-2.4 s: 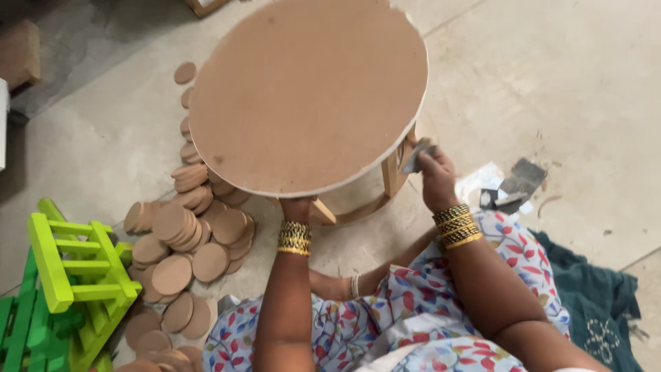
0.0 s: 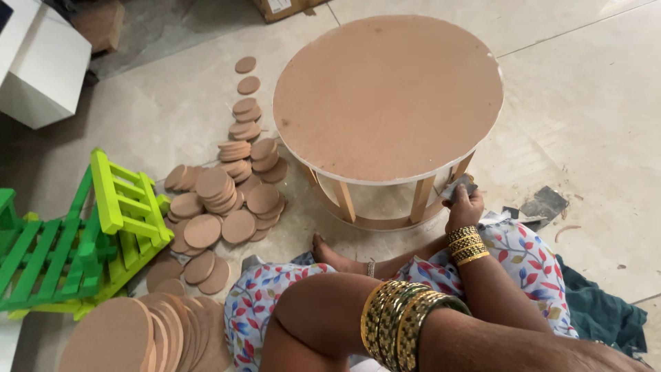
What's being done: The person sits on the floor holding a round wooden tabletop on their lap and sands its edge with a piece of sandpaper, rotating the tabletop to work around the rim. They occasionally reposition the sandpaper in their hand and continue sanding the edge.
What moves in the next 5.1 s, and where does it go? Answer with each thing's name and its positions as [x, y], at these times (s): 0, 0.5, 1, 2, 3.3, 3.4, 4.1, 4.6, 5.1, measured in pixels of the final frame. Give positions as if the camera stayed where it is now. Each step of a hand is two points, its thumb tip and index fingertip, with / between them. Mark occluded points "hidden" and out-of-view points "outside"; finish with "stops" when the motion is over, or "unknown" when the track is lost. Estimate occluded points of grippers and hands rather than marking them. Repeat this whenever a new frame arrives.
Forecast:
round wooden table: [388, 103] [388, 103] [388, 103] [372, 110] [374, 111] [375, 111] [378, 106] stops
folded gray sandpaper piece: [459, 187] [460, 187] [481, 177] [499, 140] [509, 126] [509, 126] [499, 134] [507, 123] [495, 157]
right hand: [462, 183]/[459, 181] [463, 182]/[460, 180] [485, 175]/[484, 172] [502, 139]/[499, 134] [510, 123]/[509, 117] [511, 124]/[510, 122] [501, 134]/[504, 128] [513, 130]/[515, 123] [498, 167]/[500, 159]

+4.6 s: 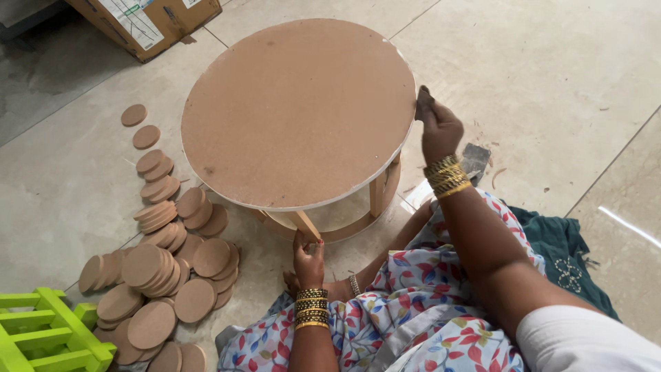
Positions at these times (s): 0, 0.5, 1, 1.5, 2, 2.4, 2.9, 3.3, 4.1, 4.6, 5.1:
folded gray sandpaper piece: [422, 103] [425, 137] [375, 187] [387, 166] [395, 149] [412, 127] [414, 137] [384, 179] [410, 134] [423, 123] [407, 155]
left hand: [321, 241]/[302, 227] [322, 242]/[302, 228] [323, 241]/[302, 227] [327, 241]/[297, 228] [320, 244]/[293, 230] [313, 252]/[287, 243] [314, 248]/[288, 240] [316, 247]/[290, 236] stops
right hand: [430, 108]/[429, 102] [431, 145]/[430, 137] [380, 199]/[380, 191] [385, 178]/[388, 176] [396, 161]/[399, 156] [418, 135]/[419, 129] [418, 148]/[423, 140] [391, 183]/[392, 176] [408, 143]/[414, 139] [423, 130]/[426, 128] [411, 165]/[411, 157]

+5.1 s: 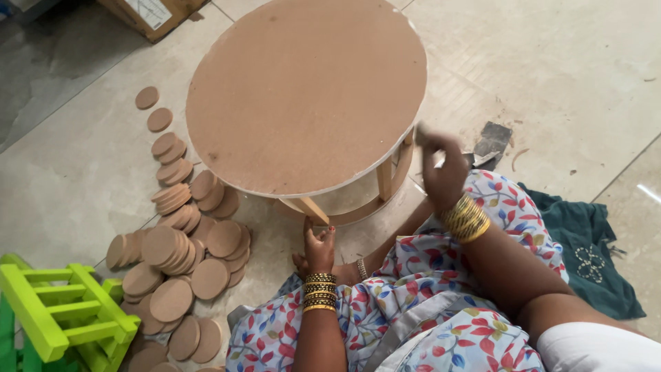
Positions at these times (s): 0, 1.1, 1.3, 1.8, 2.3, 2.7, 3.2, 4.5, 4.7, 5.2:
round wooden table: [307, 98] [308, 94] [307, 95] [298, 103] [302, 102] [294, 120] stops
folded gray sandpaper piece: [421, 135] [354, 193] [431, 138] [441, 131] [441, 128] [439, 125] [414, 77] [411, 92] [410, 110] [415, 99]
left hand: [333, 228]/[307, 214] [333, 229]/[310, 220] [335, 234]/[309, 222] [388, 158]/[370, 158] [379, 157]/[367, 145] [347, 203]/[336, 189] [344, 200]/[327, 189] [340, 201]/[319, 189] [341, 201]/[323, 189] [342, 201]/[326, 189]
right hand: [426, 145]/[426, 137] [362, 198]/[359, 192] [436, 141]/[440, 138] [447, 130]/[450, 131] [449, 127]/[450, 127] [446, 125]/[447, 127] [419, 84]/[418, 73] [414, 97]/[412, 88] [416, 123]/[414, 110] [421, 108]/[418, 97]

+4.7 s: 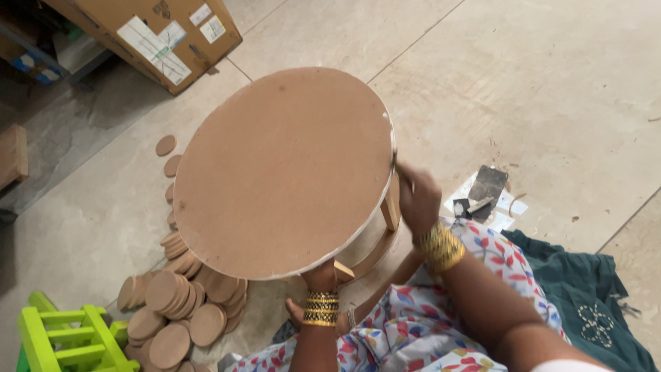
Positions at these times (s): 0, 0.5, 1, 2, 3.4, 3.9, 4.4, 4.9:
folded gray sandpaper piece: [396, 162] [400, 152] [401, 145] [400, 128] [402, 156] [402, 152] [401, 151] [389, 181]
left hand: [336, 246]/[318, 234] [338, 245]/[322, 234] [339, 244]/[314, 232] [338, 244]/[316, 231] [342, 242]/[320, 232] [344, 239]/[324, 229] [346, 237]/[324, 226] [347, 234]/[331, 224]
right hand: [402, 174]/[399, 162] [406, 160]/[403, 150] [404, 151]/[402, 143] [403, 129]/[400, 124] [407, 163]/[405, 156] [407, 162]/[405, 153] [405, 162]/[403, 155] [397, 190]/[395, 180]

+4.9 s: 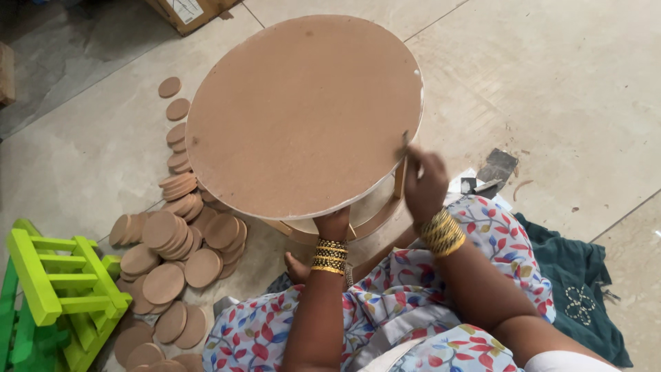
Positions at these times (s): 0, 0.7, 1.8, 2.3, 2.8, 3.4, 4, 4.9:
folded gray sandpaper piece: [405, 146] [421, 120] [429, 111] [427, 107] [426, 114] [428, 148] [443, 144] [437, 143]
left hand: [351, 198]/[336, 186] [352, 195]/[335, 182] [349, 196]/[333, 185] [349, 198]/[332, 186] [349, 199]/[329, 187] [347, 209]/[326, 197] [290, 206]/[266, 194] [252, 203]/[247, 192]
right hand: [411, 156]/[411, 145] [426, 127]/[424, 125] [428, 116]/[427, 114] [429, 109]/[426, 108] [427, 117]/[426, 112] [437, 151]/[433, 146] [453, 146]/[451, 143] [445, 146]/[443, 145]

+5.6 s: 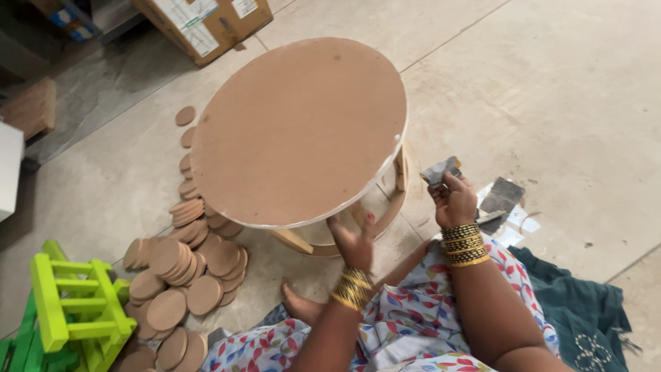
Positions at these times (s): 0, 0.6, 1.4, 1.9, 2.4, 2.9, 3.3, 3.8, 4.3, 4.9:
round wooden table: [299, 136] [306, 150] [317, 140] [317, 139] [319, 137] [321, 136] [323, 137] [324, 133] stops
folded gray sandpaper piece: [440, 172] [445, 170] [438, 156] [374, 210] [415, 165] [439, 151] [421, 162] [405, 194] [324, 234] [339, 213]
left hand: [371, 216]/[339, 206] [366, 222]/[345, 207] [324, 220]/[312, 213] [323, 216]/[315, 209] [327, 213]/[319, 207] [330, 211]/[323, 205] [333, 212]/[321, 203] [336, 206]/[324, 198] stops
right hand: [449, 174]/[446, 170] [452, 174]/[451, 170] [441, 165]/[446, 158] [383, 217]/[382, 210] [419, 177]/[422, 168] [445, 161]/[446, 156] [424, 177]/[424, 167] [405, 203]/[406, 199] [343, 244]/[331, 231] [354, 220]/[345, 209]

